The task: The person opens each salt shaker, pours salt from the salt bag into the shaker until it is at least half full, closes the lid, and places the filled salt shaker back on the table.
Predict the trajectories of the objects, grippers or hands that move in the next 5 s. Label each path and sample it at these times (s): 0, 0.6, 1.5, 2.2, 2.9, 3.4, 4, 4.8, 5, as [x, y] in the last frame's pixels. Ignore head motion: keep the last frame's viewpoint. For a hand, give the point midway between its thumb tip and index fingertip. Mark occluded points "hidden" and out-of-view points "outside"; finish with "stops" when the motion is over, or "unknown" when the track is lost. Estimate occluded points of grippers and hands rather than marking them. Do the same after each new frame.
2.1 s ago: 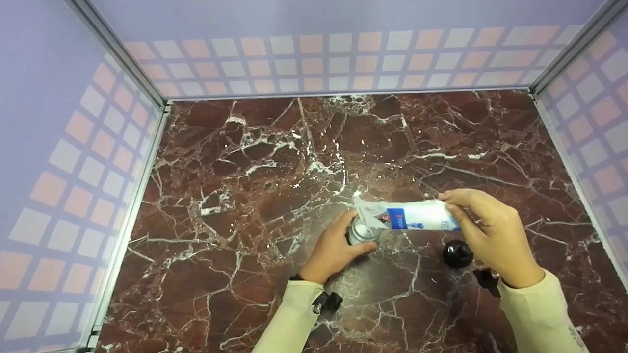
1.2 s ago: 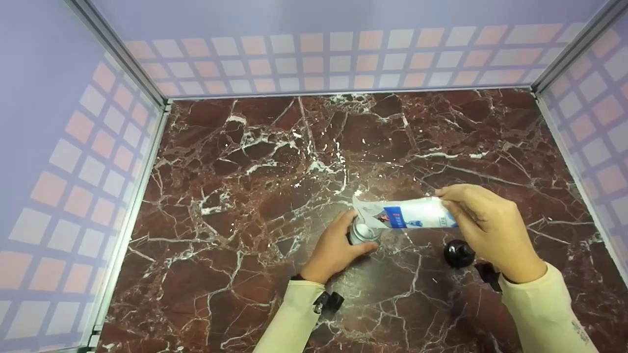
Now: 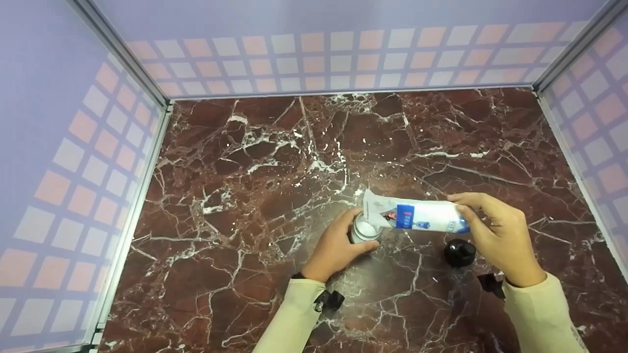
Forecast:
right hand: [451, 202] [452, 202] [448, 198] [444, 198] [442, 198] [442, 198] [456, 213] [459, 219] [459, 219]

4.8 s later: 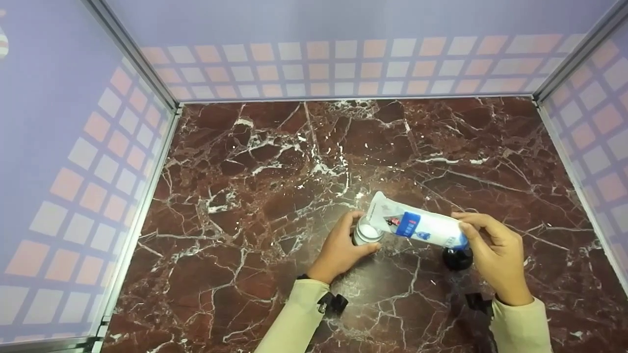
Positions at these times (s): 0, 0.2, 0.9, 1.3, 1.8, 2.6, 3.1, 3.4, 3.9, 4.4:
white and blue salt bag: [415, 225] [414, 224] [418, 223] [416, 221] [413, 219] [407, 217] [405, 215] stops
right hand: [456, 222] [456, 221] [456, 217] [452, 210] [447, 206] [438, 201] [435, 198] stops

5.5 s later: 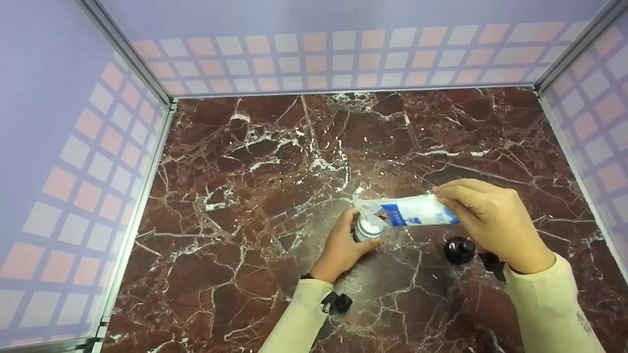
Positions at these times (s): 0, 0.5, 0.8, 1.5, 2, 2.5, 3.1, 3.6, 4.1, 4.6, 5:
white and blue salt bag: [406, 212] [413, 219] [413, 220] [416, 222] [417, 220] [418, 221] [416, 216] [411, 216] [405, 213] [404, 215] [409, 217]
right hand: [435, 193] [453, 213] [456, 221] [459, 226] [458, 221] [461, 219] [453, 205] [443, 199] [434, 195] [432, 196] [446, 203]

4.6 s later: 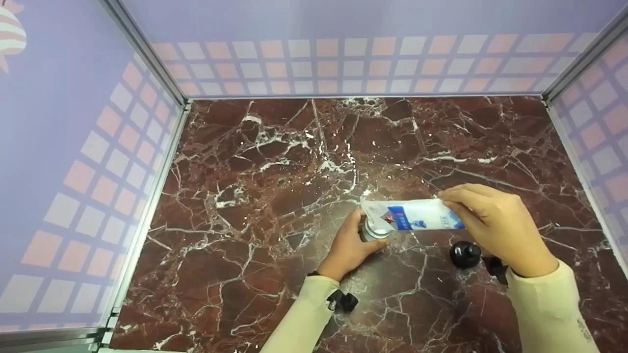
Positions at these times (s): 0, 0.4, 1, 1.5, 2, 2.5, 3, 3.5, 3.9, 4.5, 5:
white and blue salt bag: [412, 216] [416, 218] [421, 225] [420, 225] [418, 225] [421, 225] [423, 223] [427, 222] [426, 220] [424, 218] [421, 217]
right hand: [440, 197] [453, 205] [465, 225] [463, 226] [460, 223] [464, 223] [465, 220] [465, 214] [463, 210] [458, 205] [455, 203]

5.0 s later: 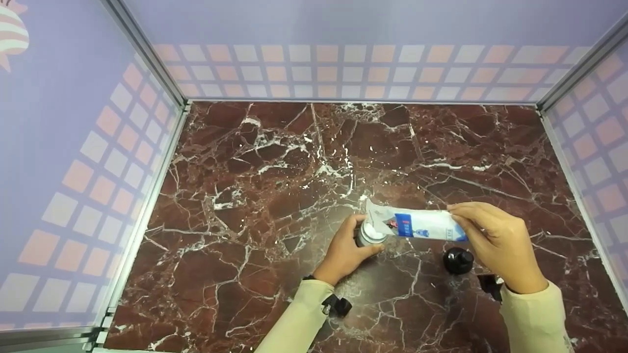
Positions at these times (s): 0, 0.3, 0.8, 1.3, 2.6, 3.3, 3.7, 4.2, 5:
right hand: [449, 211] [447, 209] [443, 207] [446, 208] [459, 230] [462, 230] [463, 223] [458, 217] [448, 209]

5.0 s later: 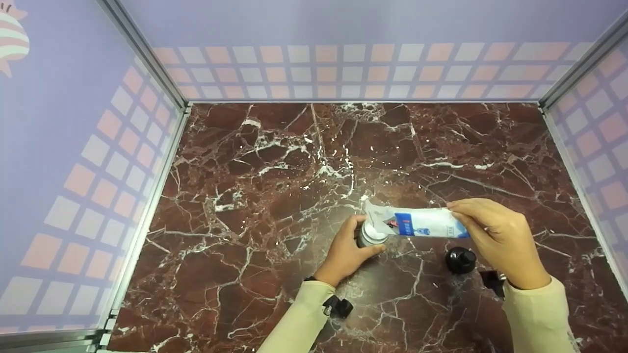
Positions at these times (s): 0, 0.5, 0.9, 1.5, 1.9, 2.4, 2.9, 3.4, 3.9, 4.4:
right hand: [449, 208] [446, 207] [445, 205] [445, 203] [444, 202] [441, 200] [436, 195] [436, 195] [443, 201] [454, 214]

